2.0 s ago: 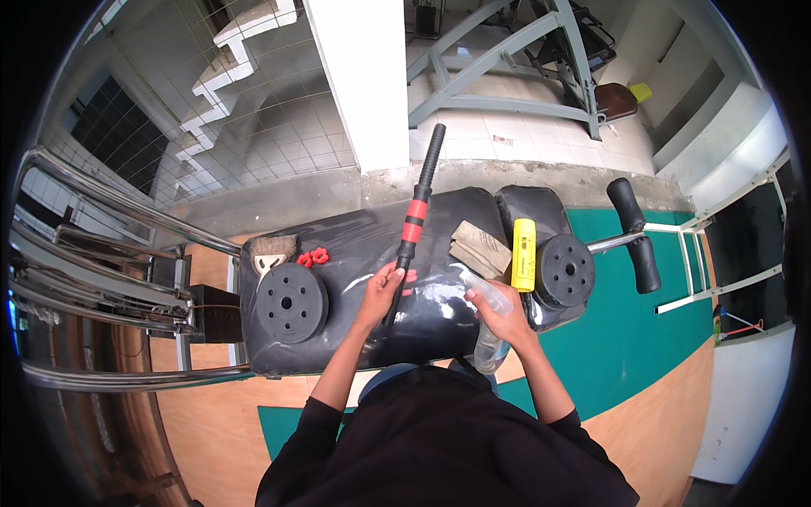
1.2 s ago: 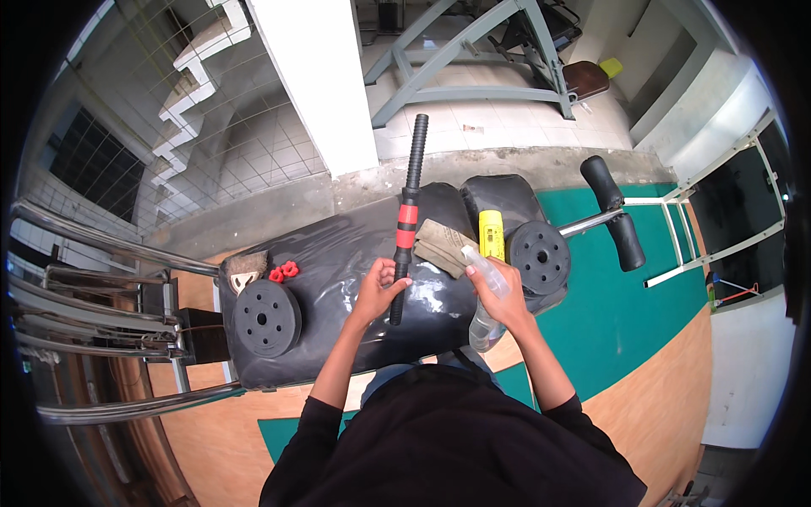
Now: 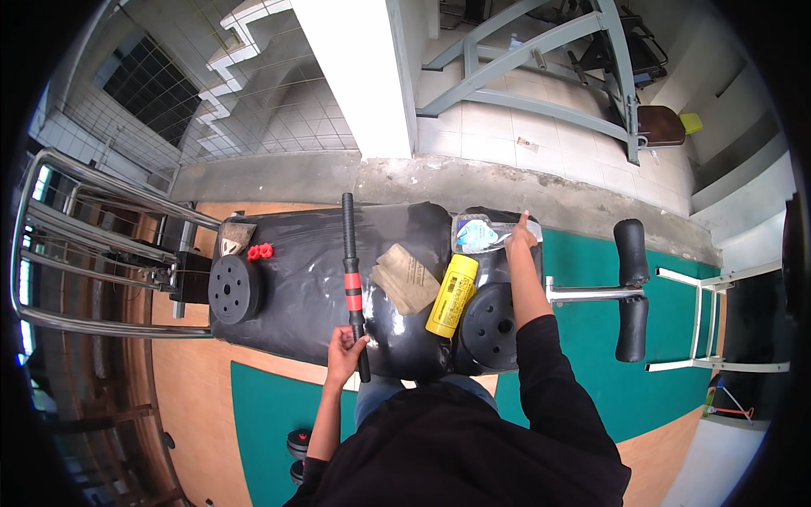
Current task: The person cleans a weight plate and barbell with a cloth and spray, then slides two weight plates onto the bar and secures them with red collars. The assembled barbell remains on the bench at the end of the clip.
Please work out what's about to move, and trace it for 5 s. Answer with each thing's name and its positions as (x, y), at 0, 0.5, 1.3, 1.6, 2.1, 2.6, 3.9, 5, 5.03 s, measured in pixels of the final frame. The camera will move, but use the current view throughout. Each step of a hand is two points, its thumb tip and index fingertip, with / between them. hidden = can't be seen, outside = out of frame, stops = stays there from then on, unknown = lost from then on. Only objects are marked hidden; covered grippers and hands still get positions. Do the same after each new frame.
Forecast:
black dumbbell bar with red grip: (354, 292) (348, 288) (325, 291) (322, 289) (325, 289) (326, 289) (315, 282) (314, 293) (314, 293)
beige cloth: (404, 279) (404, 279) (398, 274) (411, 260) (314, 269) (310, 278) (304, 280) (303, 302) (304, 304)
left hand: (363, 340)/(352, 333) (360, 334)/(351, 327) (322, 328)/(315, 321) (309, 322)/(298, 309) (309, 329)/(305, 327) (306, 327)/(307, 326) (296, 317)/(307, 325) (301, 337)/(297, 326) (301, 339)/(298, 328)
right hand: (518, 207)/(518, 232) (500, 219)/(507, 239) (403, 279)/(407, 266) (420, 254)/(429, 249) (318, 290)/(315, 275) (320, 296)/(312, 284) (329, 286)/(310, 277) (320, 301)/(304, 289) (319, 312)/(300, 304)

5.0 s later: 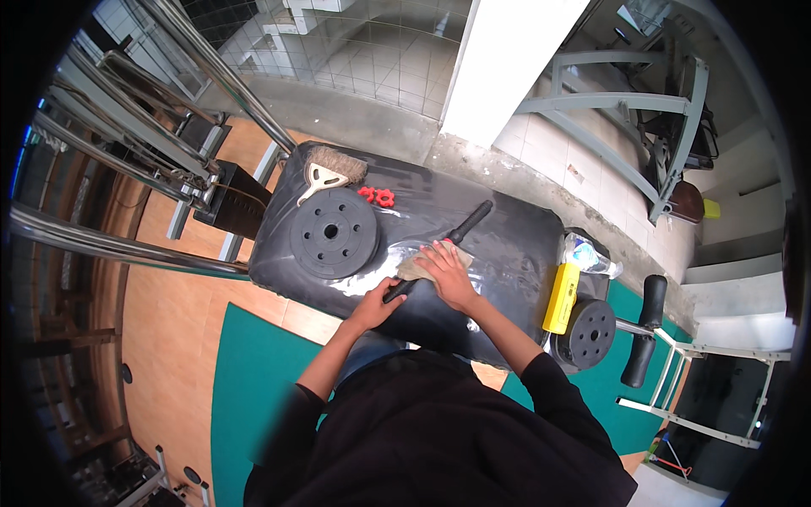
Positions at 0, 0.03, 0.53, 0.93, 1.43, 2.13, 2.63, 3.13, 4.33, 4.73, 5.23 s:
black dumbbell bar with red grip: (435, 255) (435, 256) (422, 269) (426, 263) (424, 265) (426, 259) (421, 260) (443, 252) (476, 235) (476, 242) (487, 265)
beige cloth: (428, 262) (427, 265) (480, 214) (466, 220) (449, 233) (474, 224) (446, 230) (516, 218) (456, 299) (505, 297) (511, 315)
left hand: (405, 300)/(398, 285) (404, 301)/(398, 287) (379, 306)/(375, 298) (384, 301)/(385, 296) (375, 292)/(375, 303) (377, 290)/(383, 301) (375, 292)/(379, 302) (399, 295)/(402, 273) (451, 284)/(459, 287) (468, 298)/(467, 292) (456, 273)/(466, 242)
right hand: (442, 266)/(430, 249) (436, 277)/(419, 263) (485, 216)/(487, 194) (485, 234)/(469, 215) (469, 252)/(449, 230) (487, 244)/(475, 220) (463, 253)/(449, 225) (520, 219)/(516, 208) (461, 316)/(462, 294) (499, 312)/(510, 292) (495, 336)/(497, 312)

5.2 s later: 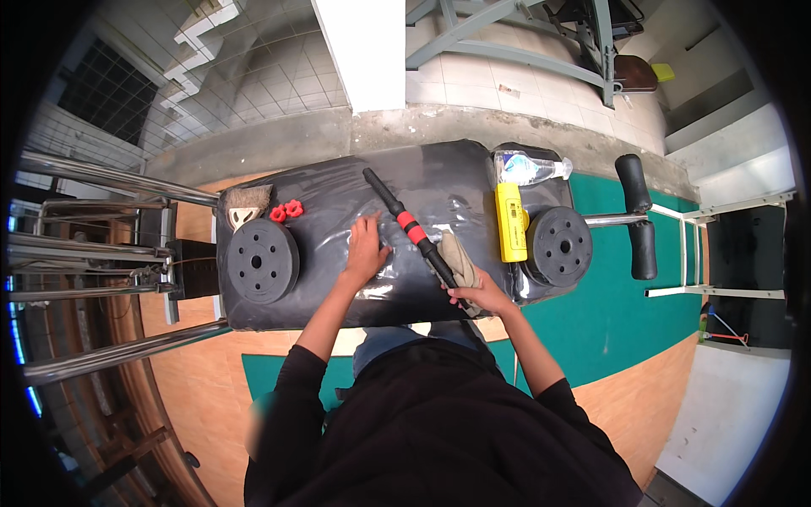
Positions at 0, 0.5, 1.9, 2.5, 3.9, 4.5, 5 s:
black dumbbell bar with red grip: (412, 228) (400, 267) (413, 233) (378, 181) (442, 215) (414, 214) (388, 257)
beige cloth: (460, 266) (507, 221) (432, 146) (452, 218) (476, 245) (474, 247) (452, 200)
left hand: (391, 248)/(384, 215) (377, 277)/(365, 268) (392, 249)/(405, 278) (364, 201)/(395, 207) (426, 189)/(439, 199) (415, 192)/(412, 200) (394, 236)/(383, 247)
right hand: (451, 294)/(446, 269) (499, 243)/(503, 224) (441, 161)/(443, 137) (457, 216)/(451, 207) (467, 279)/(461, 259) (470, 272)/(476, 255) (442, 238)/(460, 197)

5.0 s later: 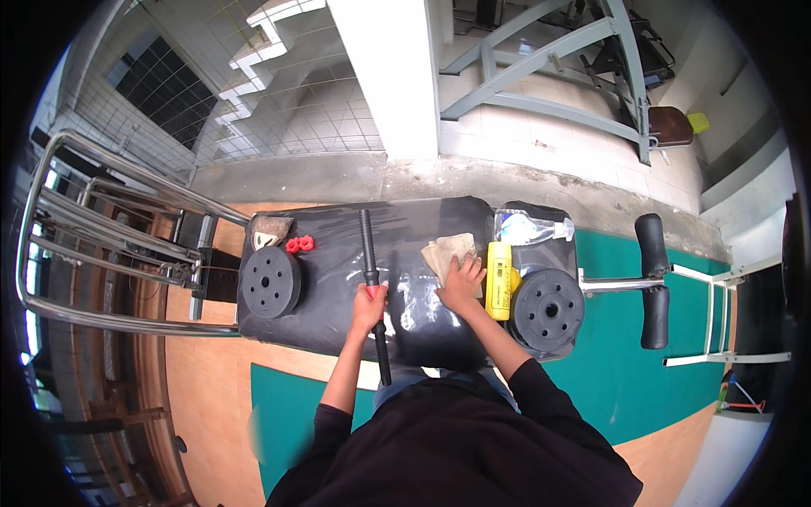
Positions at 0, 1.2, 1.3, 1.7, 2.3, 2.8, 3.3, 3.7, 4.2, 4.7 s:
black dumbbell bar with red grip: (375, 299) (390, 274) (389, 275) (379, 274) stops
beige cloth: (449, 255) (455, 264) (455, 265) (455, 257) (459, 285) (462, 280) (463, 290) stops
left hand: (386, 282)/(377, 290) (402, 284)/(409, 267) (400, 284)/(408, 267) (393, 284)/(399, 267) (397, 288)/(402, 266) (389, 290)/(386, 259) (365, 316)/(361, 311) (330, 345)/(335, 356) (281, 333)/(288, 334) (263, 285)/(266, 286)
right hand: (436, 290)/(458, 253) (448, 314)/(463, 291) (451, 312)/(471, 290) (459, 289)/(472, 264) (444, 326)/(470, 297) (446, 315)/(466, 289) (393, 305)/(396, 304) (387, 338)/(393, 334) (349, 326)/(357, 322) (301, 288)/(323, 283)

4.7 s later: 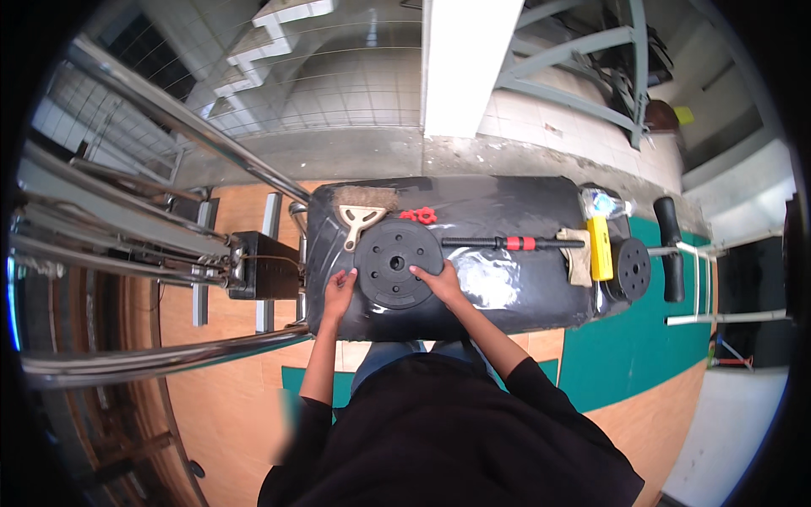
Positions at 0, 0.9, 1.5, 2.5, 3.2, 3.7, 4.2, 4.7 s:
black dumbbell bar with red grip: (521, 243) (521, 243) (521, 243) (521, 243) (521, 243) (520, 242) (612, 258) (603, 281)
black weight plate with holes: (398, 262) (467, 307) (472, 310) (400, 270) stops
black weight plate with holes: hidden (393, 263) (387, 267) (333, 340) (328, 334) (349, 327) (494, 249) (493, 246)
left hand: (354, 270)/(346, 271) (381, 274)/(353, 270) (380, 277)/(365, 281) (323, 354)/(315, 354) (322, 339)/(305, 336) (348, 327)/(323, 311) (491, 245)/(464, 232) (490, 240)/(462, 231)
right hand: (413, 268)/(429, 260) (493, 312)/(498, 310) (496, 315)/(500, 315) (434, 265)/(439, 264) (458, 267)/(477, 255) (510, 253)/(518, 236) (591, 262)/(601, 255) (584, 291)/(590, 277)

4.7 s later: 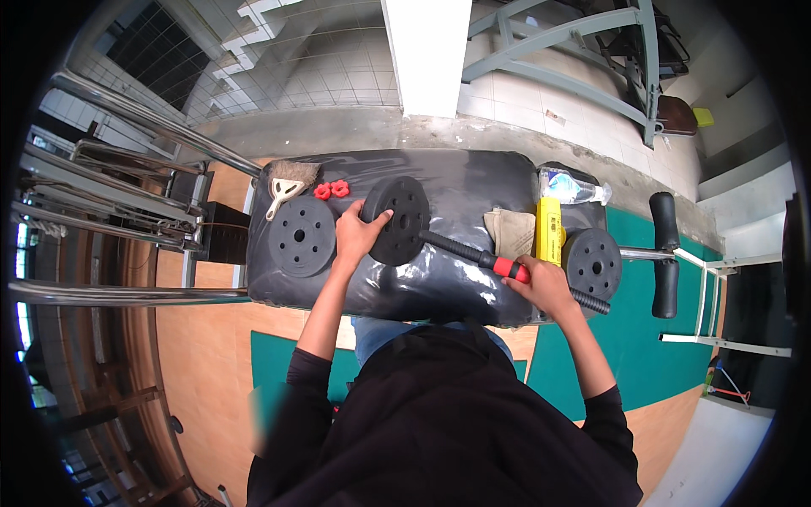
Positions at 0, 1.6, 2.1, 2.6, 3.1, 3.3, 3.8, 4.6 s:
black dumbbell bar with red grip: (513, 270) (469, 234) (468, 233) (472, 234) (470, 234) stops
black weight plate with holes: (300, 236) (300, 236) (300, 236) (301, 234) (298, 238) (296, 238) (329, 237) (354, 235)
black weight plate with holes: (397, 221) (431, 233) (438, 235) (445, 239) (443, 245) (444, 241) (435, 234) (426, 238)
left hand: (389, 213)/(367, 204) (434, 253)/(421, 229) (289, 252)/(277, 268) (306, 241)/(302, 198) (304, 244)/(299, 203) (302, 253)/(294, 207) (336, 248)/(304, 205) (345, 220)/(325, 211)
right hand: (506, 281)/(521, 267) (460, 245)/(463, 231) (464, 243)/(467, 229) (469, 246)/(472, 233) (467, 249)/(471, 237) (466, 247)/(472, 236) (462, 242)/(466, 231) (458, 244)/(462, 229)

